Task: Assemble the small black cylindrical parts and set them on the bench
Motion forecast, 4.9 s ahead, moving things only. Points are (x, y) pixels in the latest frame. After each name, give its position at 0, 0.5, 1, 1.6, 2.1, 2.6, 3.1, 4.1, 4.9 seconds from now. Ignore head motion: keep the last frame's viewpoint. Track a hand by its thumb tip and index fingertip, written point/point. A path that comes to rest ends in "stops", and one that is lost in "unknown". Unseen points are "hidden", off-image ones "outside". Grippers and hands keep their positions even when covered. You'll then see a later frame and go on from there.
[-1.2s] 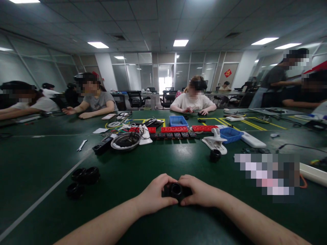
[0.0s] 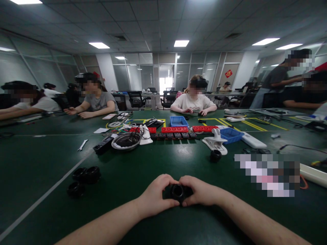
small black cylindrical part assembly: (177, 193) (175, 190) (177, 191) (175, 188) (176, 189) (173, 184) (176, 189) stops
left hand: (178, 205)/(179, 188) (177, 201)/(177, 185) (177, 203)/(182, 185) (175, 197)/(175, 182) (176, 199)/(179, 182) (175, 193)/(174, 179) (177, 200)/(178, 184) stops
right hand: (185, 208)/(180, 194) (176, 210)/(178, 189) (184, 204)/(179, 193) (176, 206)/(177, 187) (182, 201)/(178, 191) (174, 201)/(178, 184) (180, 204)/(180, 192) (178, 205)/(180, 191) (181, 205)/(177, 191)

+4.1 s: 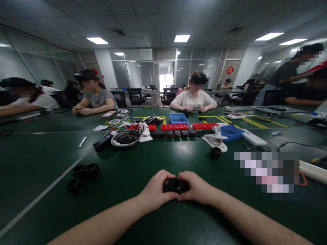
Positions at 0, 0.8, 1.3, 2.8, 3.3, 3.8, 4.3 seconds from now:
right hand: (178, 202)/(179, 187) (180, 201)/(177, 188) (177, 203)/(174, 185) (177, 201)/(179, 187) (180, 200)/(173, 184) (175, 198)/(180, 187) (180, 199)/(174, 185)

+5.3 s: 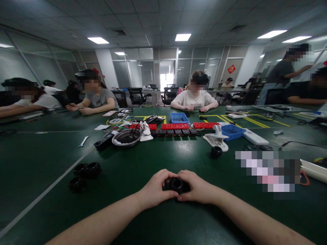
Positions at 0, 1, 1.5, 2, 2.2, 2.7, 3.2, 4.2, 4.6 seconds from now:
right hand: (179, 201)/(175, 184) (181, 198)/(176, 186) (175, 198)/(179, 184) (177, 195)/(175, 182) (178, 196)/(175, 184) (172, 196)/(176, 181) (179, 194)/(176, 183) (183, 203)/(176, 188) (174, 201)/(178, 186)

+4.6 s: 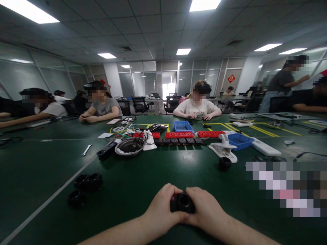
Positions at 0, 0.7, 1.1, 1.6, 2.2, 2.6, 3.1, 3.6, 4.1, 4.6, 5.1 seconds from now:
left hand: (184, 219)/(182, 198) (187, 226)/(186, 201) (183, 216)/(181, 197) (186, 219)/(183, 198) (186, 213)/(185, 193) (186, 217)/(186, 196) (185, 217)/(187, 194) (189, 221)/(187, 198) (186, 220)/(185, 198) stops
right hand: (182, 222)/(186, 203) (191, 227)/(186, 206) (182, 222)/(182, 199) (186, 222)/(186, 204) (191, 217)/(183, 202) (191, 219)/(187, 205) (188, 225)/(180, 197) (189, 228)/(186, 205) (191, 226)/(184, 205) (182, 224)/(186, 204) (192, 219)/(186, 206)

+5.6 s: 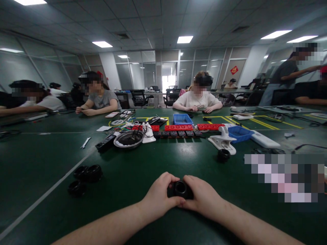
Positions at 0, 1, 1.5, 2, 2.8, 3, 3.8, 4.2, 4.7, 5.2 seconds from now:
left hand: (183, 202)/(180, 185) (184, 203)/(182, 185) (185, 207)/(184, 187) (183, 204)/(184, 186) (185, 205)/(183, 186) (184, 206)/(185, 186) (183, 202)/(184, 184) (183, 203)/(188, 184) (182, 202)/(183, 185) (183, 203)/(183, 186)
right hand: (180, 206)/(182, 189) (182, 211)/(182, 188) (185, 211)/(186, 195) (188, 210)/(180, 189) (183, 211)/(182, 190) (188, 211)/(183, 195) (182, 212)/(184, 190) (189, 211)/(184, 193) (184, 212)/(182, 188) (185, 207)/(186, 193)

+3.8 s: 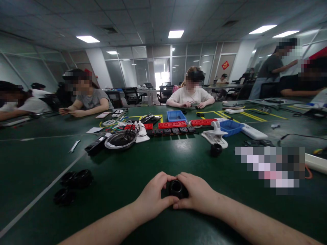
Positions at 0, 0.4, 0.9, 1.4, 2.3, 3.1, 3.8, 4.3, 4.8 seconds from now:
small black cylindrical part assembly: (176, 189) (177, 189) (176, 188) (175, 189) (182, 204) (179, 210) (178, 211) (177, 205) (178, 210)
left hand: (177, 200)/(177, 182) (176, 201)/(181, 181) (176, 200)/(177, 182) (177, 201)/(176, 184) (183, 226)/(182, 200) (179, 229)/(181, 201) (180, 229)/(180, 205) (180, 220)/(176, 200) (179, 227)/(181, 203)
right hand: (176, 209)/(177, 187) (183, 208)/(178, 190) (177, 210)/(176, 185) (179, 205)/(180, 190) (187, 226)/(183, 203) (185, 231)/(176, 208) (186, 233)/(177, 209) (179, 218)/(184, 205) (187, 228)/(178, 211)

